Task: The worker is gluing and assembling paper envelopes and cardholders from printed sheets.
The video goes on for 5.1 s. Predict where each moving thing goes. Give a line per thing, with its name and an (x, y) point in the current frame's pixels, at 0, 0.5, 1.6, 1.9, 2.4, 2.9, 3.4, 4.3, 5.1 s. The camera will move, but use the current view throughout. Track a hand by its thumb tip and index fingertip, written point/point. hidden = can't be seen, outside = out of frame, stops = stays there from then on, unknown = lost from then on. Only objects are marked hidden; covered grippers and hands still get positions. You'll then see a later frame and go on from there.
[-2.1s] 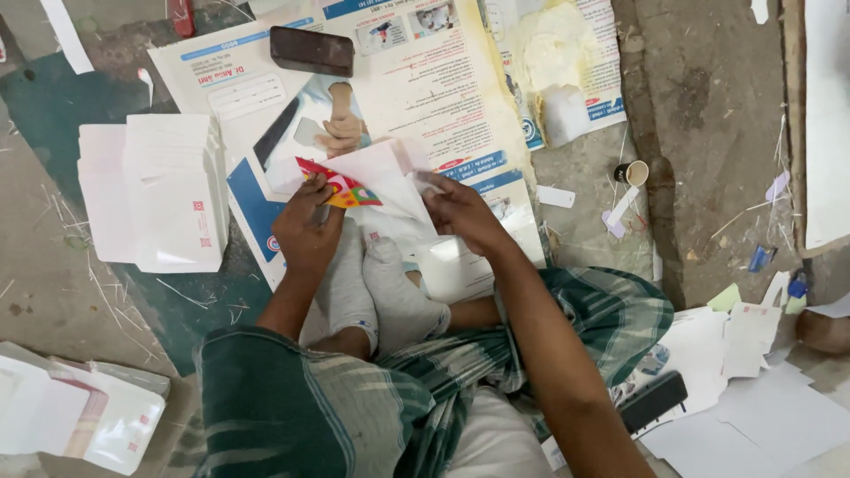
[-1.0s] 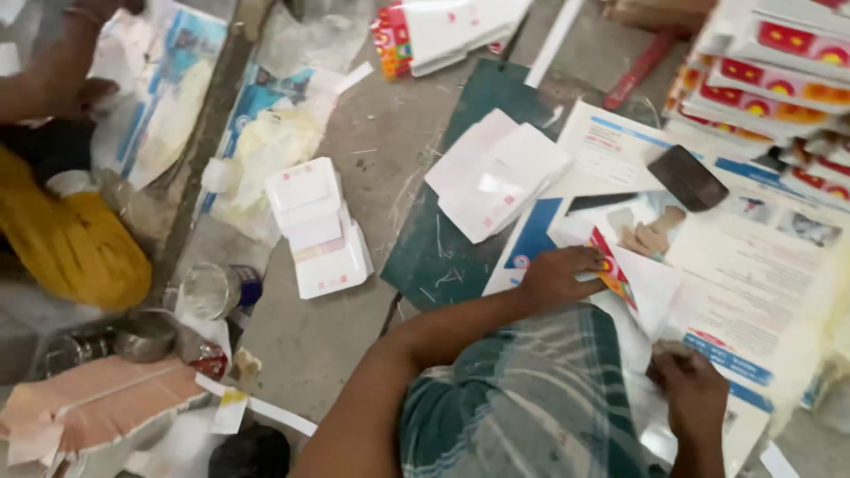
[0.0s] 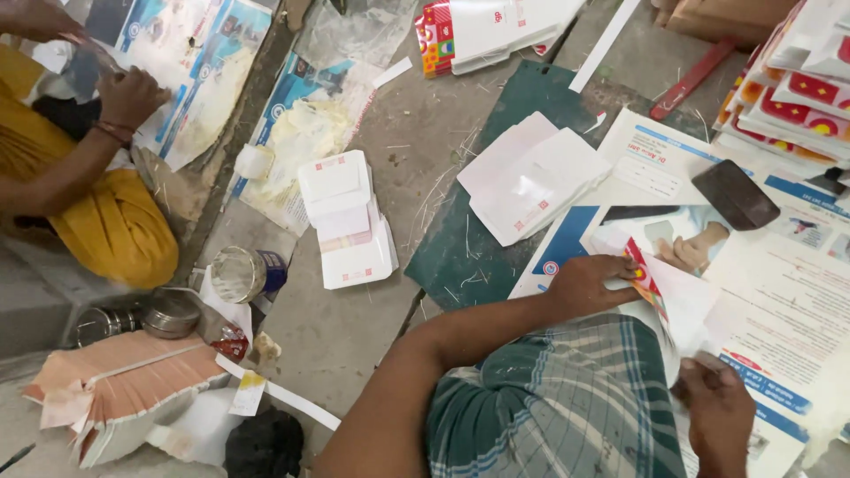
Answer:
stack of white envelope blanks with colorful print: (668, 296) (678, 299) (652, 314) (658, 317) (659, 306) stops
left hand: (639, 296)/(634, 271) (640, 292)/(634, 264) (629, 302)/(621, 280) (638, 306)/(635, 280) (627, 289)/(626, 271) (623, 293)/(619, 277) (624, 292)/(616, 274) (623, 287)/(614, 269) (617, 293)/(608, 274)
right hand: (694, 355)/(695, 340) (693, 362)/(696, 347) (682, 359)/(677, 346) (716, 363)/(691, 346) (678, 352)/(683, 347) (673, 354)/(681, 337) (674, 360)/(680, 349) (691, 350)/(697, 332) (659, 358)/(666, 349)

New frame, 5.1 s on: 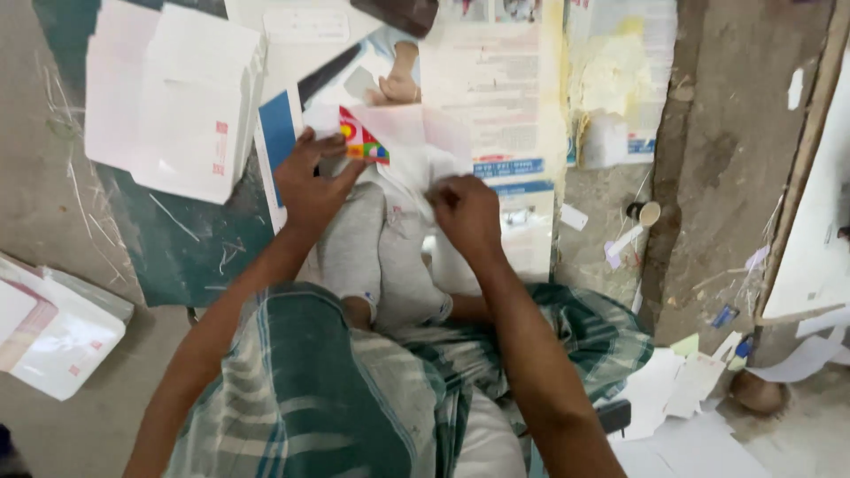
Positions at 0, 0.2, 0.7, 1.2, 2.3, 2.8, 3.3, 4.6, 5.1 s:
stack of white envelope blanks with colorful print: (402, 157) (404, 156) (403, 156) (403, 158) (400, 146) (389, 154) (404, 146) (461, 166) (461, 166)
stack of white envelope blanks with red QR mark: (174, 100) (174, 100) (174, 100) (174, 100) (174, 100) (174, 100) (174, 100) (164, 81) (186, 109)
left hand: (364, 164)/(342, 152) (364, 157)/(344, 145) (366, 163)/(344, 152) (379, 150)/(362, 124) (348, 146)/(332, 140) (348, 155)/(328, 144) (415, 177)/(417, 152) (177, 119)/(158, 100) (133, 76)/(94, 50)
right hand: (432, 197)/(433, 185) (433, 184)/(439, 152) (427, 193)/(430, 183) (446, 165)/(437, 148) (431, 171)/(429, 151) (427, 188)/(429, 172) (446, 209)/(450, 183) (208, 140)/(253, 84) (245, 79)/(273, 58)

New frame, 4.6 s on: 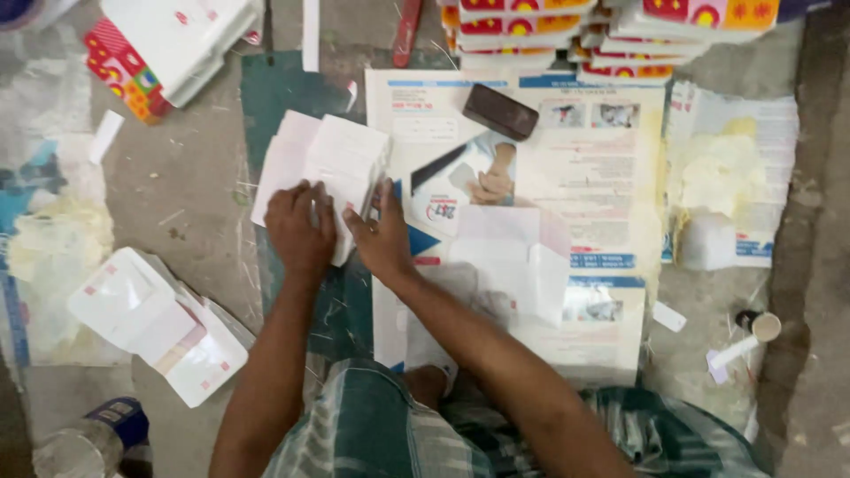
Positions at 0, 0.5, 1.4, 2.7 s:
stack of white envelope blanks with red QR mark: (323, 179) (333, 200) (486, 187) (548, 193)
left hand: (323, 204)/(315, 190) (305, 176)/(287, 158) (458, 143)/(443, 124) (478, 167)/(493, 110)
right hand: (339, 219)/(378, 181) (375, 181)/(397, 168) (526, 235)/(573, 184) (552, 223)/(592, 194)

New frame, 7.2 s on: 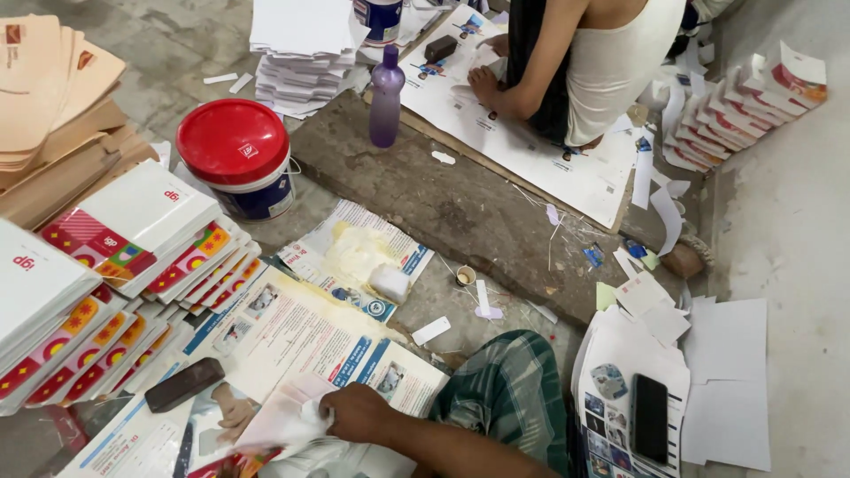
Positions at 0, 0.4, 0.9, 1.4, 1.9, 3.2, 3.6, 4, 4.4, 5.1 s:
stack of white envelope blanks with red QR mark: (276, 428) (285, 447) (274, 443) (273, 447) (275, 445) (270, 453) (269, 450) (269, 450) (268, 455) (272, 448)
left hand: (257, 460)/(244, 451) outside (250, 477)/(233, 476) (253, 477)/(234, 476) outside/(235, 477) outside stops
right hand: (323, 436)/(322, 430) (334, 452)/(333, 444) (327, 424)/(318, 413) (322, 429)/(317, 416) (327, 425)/(322, 415) (311, 429)/(303, 410) (322, 430)/(318, 416) (318, 432)/(312, 418) stops

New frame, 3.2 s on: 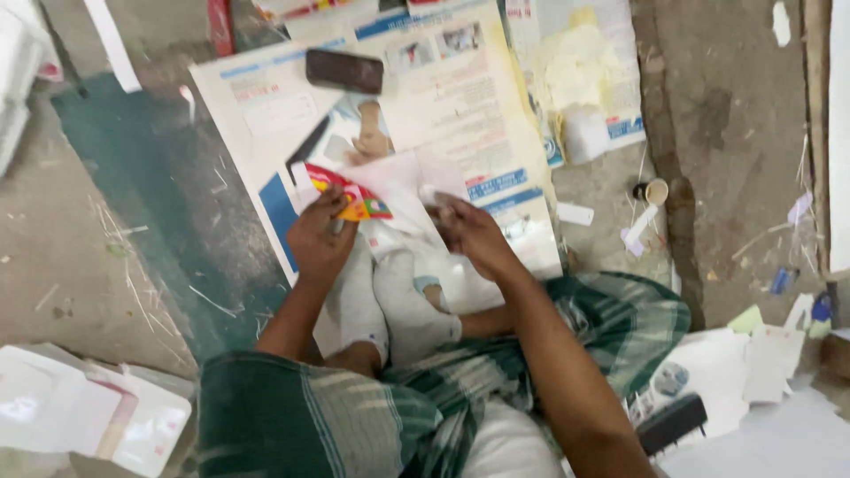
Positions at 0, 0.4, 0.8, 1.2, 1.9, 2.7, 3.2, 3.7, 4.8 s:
stack of white envelope blanks with red QR mark: (385, 202) (385, 199) (384, 198) (383, 203) (388, 200) (383, 200) (384, 201) (385, 196) (404, 184)
right hand: (432, 214)/(430, 189) (437, 221)/(440, 205) (430, 219)/(431, 201) (434, 223)/(428, 199) (431, 224)/(431, 203) (424, 226)/(425, 210) (427, 227)/(427, 200) (423, 231)/(422, 216) (436, 208)/(432, 183)

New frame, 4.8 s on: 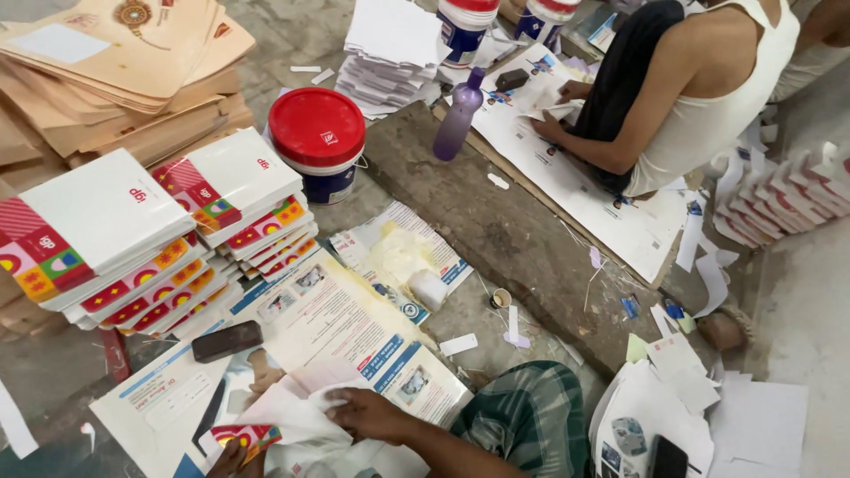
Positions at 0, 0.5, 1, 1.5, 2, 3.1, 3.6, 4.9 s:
stack of white envelope blanks with red QR mark: (295, 425) (281, 427) (274, 447) (258, 465) (262, 444) (265, 440) (267, 444) (271, 452)
right hand: (331, 429)/(320, 411) (325, 438)/(320, 428) (315, 457)/(307, 446) (312, 458)/(309, 448) (317, 443)/(310, 431) (308, 447)/(299, 425) (306, 448)/(303, 434) (303, 443)/(292, 441)

